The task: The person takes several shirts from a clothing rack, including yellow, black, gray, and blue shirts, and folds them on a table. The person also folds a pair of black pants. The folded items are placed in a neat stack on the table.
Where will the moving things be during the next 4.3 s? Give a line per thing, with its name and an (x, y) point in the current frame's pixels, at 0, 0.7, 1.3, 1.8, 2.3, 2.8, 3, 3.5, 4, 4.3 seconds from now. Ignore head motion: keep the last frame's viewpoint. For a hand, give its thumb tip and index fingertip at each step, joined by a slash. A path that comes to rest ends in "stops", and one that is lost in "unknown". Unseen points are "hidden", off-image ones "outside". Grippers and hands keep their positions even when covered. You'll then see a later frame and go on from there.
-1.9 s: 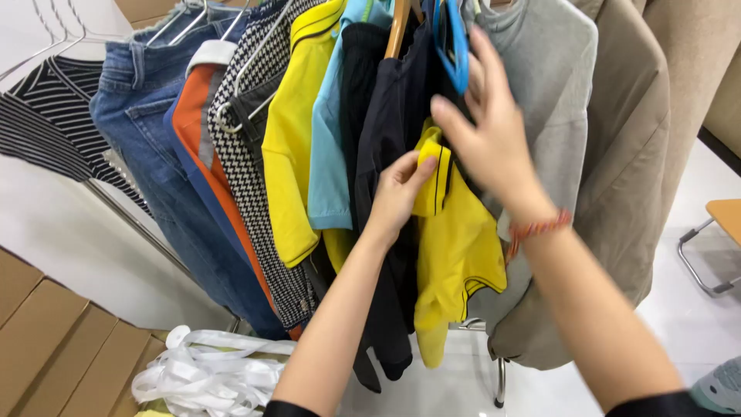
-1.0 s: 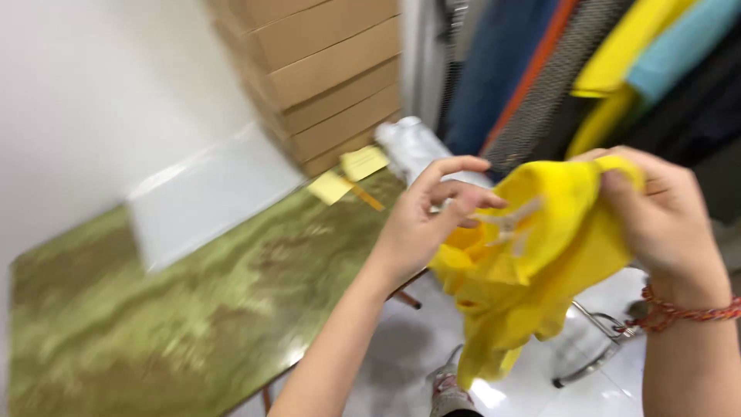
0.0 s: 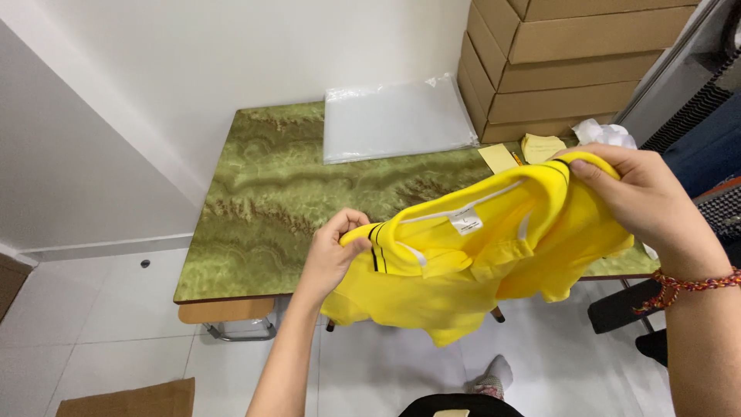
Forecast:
yellow polo shirt with black trim: (469, 261) (448, 269) (443, 262) (471, 271) (483, 249) (451, 246) (428, 250) (395, 237) (401, 152) (401, 148)
left hand: (369, 241)/(368, 231) (425, 206)/(414, 237) (439, 234)/(448, 232) (444, 237)/(471, 213) (420, 263)/(415, 245) (353, 259)/(338, 271) (335, 257)/(330, 256) (289, 243)/(287, 239) (300, 135)/(295, 145) (320, 126)/(317, 128)
right hand: (574, 162)/(550, 169) (501, 211)/(494, 211) (473, 254)/(451, 231) (491, 226)/(480, 194) (504, 199)/(498, 167) (524, 190)/(512, 164) (507, 197)/(497, 176) (472, 161)/(457, 148) (451, 44)/(439, 31) (425, 68)/(416, 56)

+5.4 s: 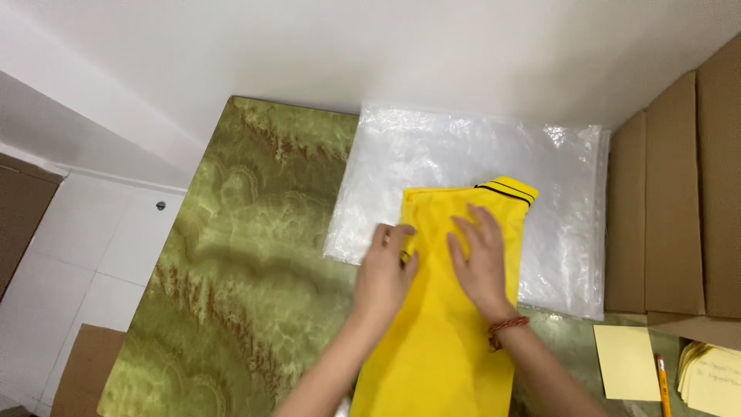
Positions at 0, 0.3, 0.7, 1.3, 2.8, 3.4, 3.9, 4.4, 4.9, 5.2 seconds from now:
yellow polo shirt with black trim: (442, 295) (457, 309) (460, 303) (446, 338) outside outside outside outside outside outside
left hand: (415, 257)/(413, 235) (473, 302)/(469, 287) (443, 204)/(413, 199) (430, 254)/(427, 241) (396, 333)/(413, 286) outside (378, 413)/(389, 367) outside outside/(378, 392) (350, 402)/(367, 389)
right hand: (451, 234)/(454, 218) (494, 226)/(528, 215) (510, 225)/(508, 208) (495, 284)/(503, 241) (481, 361)/(490, 315) outside outside/(476, 392) outside outside outside/(458, 391)

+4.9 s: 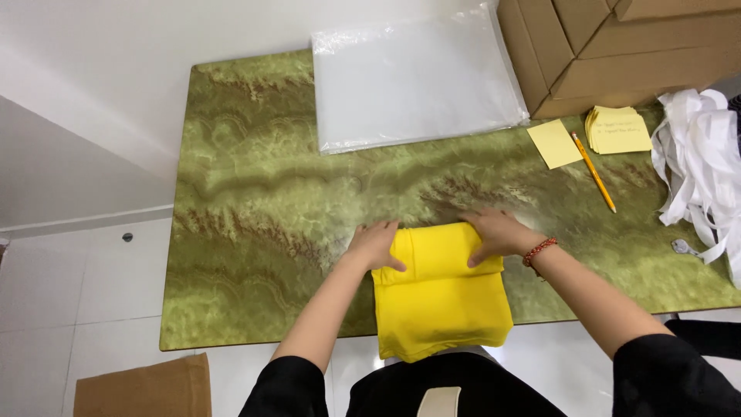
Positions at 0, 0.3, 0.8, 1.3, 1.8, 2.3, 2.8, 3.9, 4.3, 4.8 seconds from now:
yellow polo shirt with black trim: (441, 287) (422, 252) (415, 251) (359, 242) (223, 262) (206, 255) (214, 256) stops
left hand: (405, 271)/(399, 221) (381, 230)/(391, 211) (404, 254)/(392, 240) (362, 256)/(335, 226) (261, 261)/(207, 251) (241, 272)/(203, 247) (321, 253)/(304, 228) unknown
right hand: (466, 268)/(463, 219) (460, 232)/(455, 196) (450, 284)/(445, 254) (440, 282)/(434, 249) (389, 288)/(390, 249) (386, 288)/(389, 248) (441, 288)/(445, 261) unknown

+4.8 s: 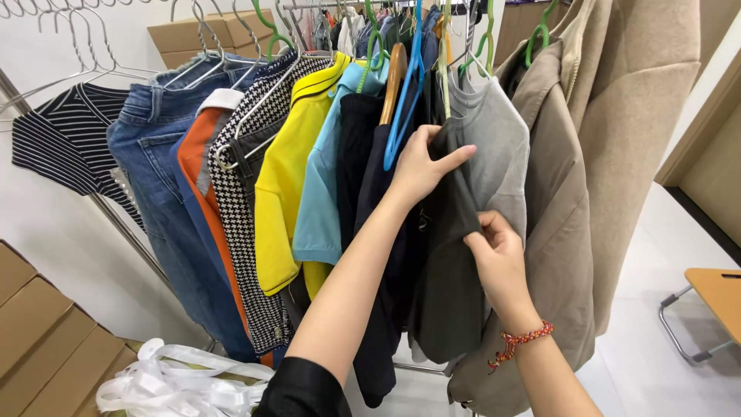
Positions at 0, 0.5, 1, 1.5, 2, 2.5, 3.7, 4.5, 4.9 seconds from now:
dark gray printed T-shirt: (447, 249) (445, 264) (446, 265) (444, 279) (456, 337) outside outside outside outside
left hand: (475, 152)/(447, 134) (474, 188)/(445, 164) (455, 188)/(442, 192) (442, 202)/(428, 195) (459, 277)/(459, 252) (405, 333)/(406, 320) outside outside outside
right hand: (467, 237)/(464, 231) (447, 209)/(460, 190) (457, 207)/(452, 195) (464, 218)/(456, 207) (496, 244)/(481, 247) (426, 370)/(415, 322) outside outside outside

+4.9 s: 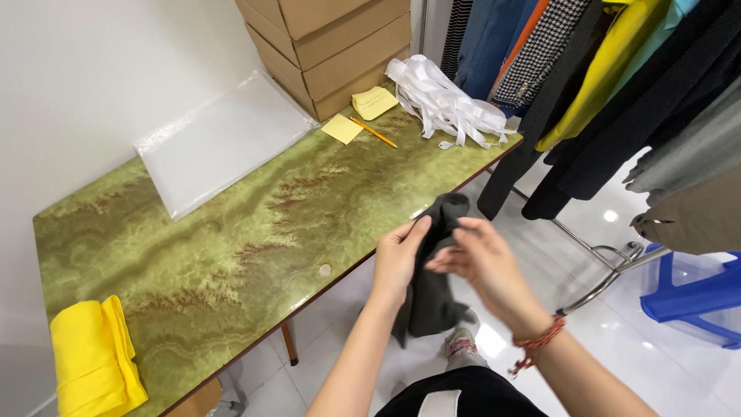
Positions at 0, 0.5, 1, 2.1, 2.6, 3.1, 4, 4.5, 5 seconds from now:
dark gray printed T-shirt: (432, 272) (424, 269) (435, 273) (479, 234) (486, 231) (445, 209) (274, 256) (247, 177) (255, 171)
left hand: (426, 218)/(429, 219) (421, 222)/(427, 219) (425, 210)/(429, 198) (419, 235)/(420, 225) (388, 259)/(391, 260) (318, 249)/(322, 247) (138, 330)/(140, 336) (129, 247)/(129, 250) (175, 217)/(180, 228)
right hand: (456, 234)/(454, 223) (437, 228)/(429, 222) (437, 210)/(443, 189) (479, 178)/(490, 149) (519, 129)/(534, 115) (559, 106)/(566, 102) (261, 112)/(263, 107) (197, 56)/(201, 52) (230, 109)/(236, 107)

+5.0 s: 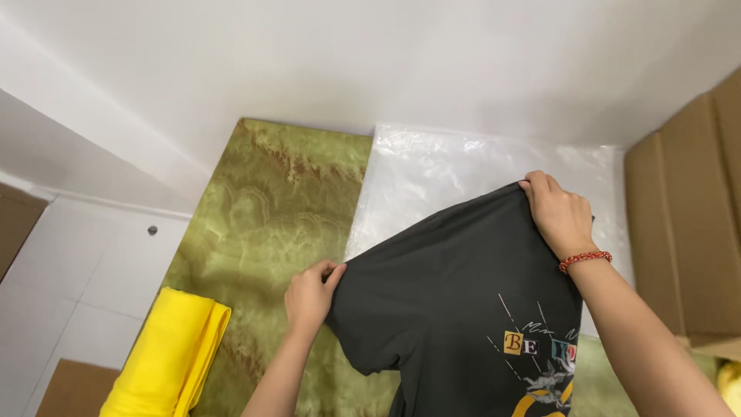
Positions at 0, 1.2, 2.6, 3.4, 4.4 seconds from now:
dark gray printed T-shirt: (475, 307) (473, 320) (480, 368) (485, 352) (484, 380)
left hand: (345, 267)/(340, 275) (350, 311)/(342, 278) (467, 360)/(479, 346) (431, 256)/(415, 235) (436, 274)/(432, 263)
right hand: (523, 185)/(533, 186) (372, 400)/(362, 353) (503, 347)/(521, 315) (554, 247)/(579, 245) (546, 286)/(562, 280)

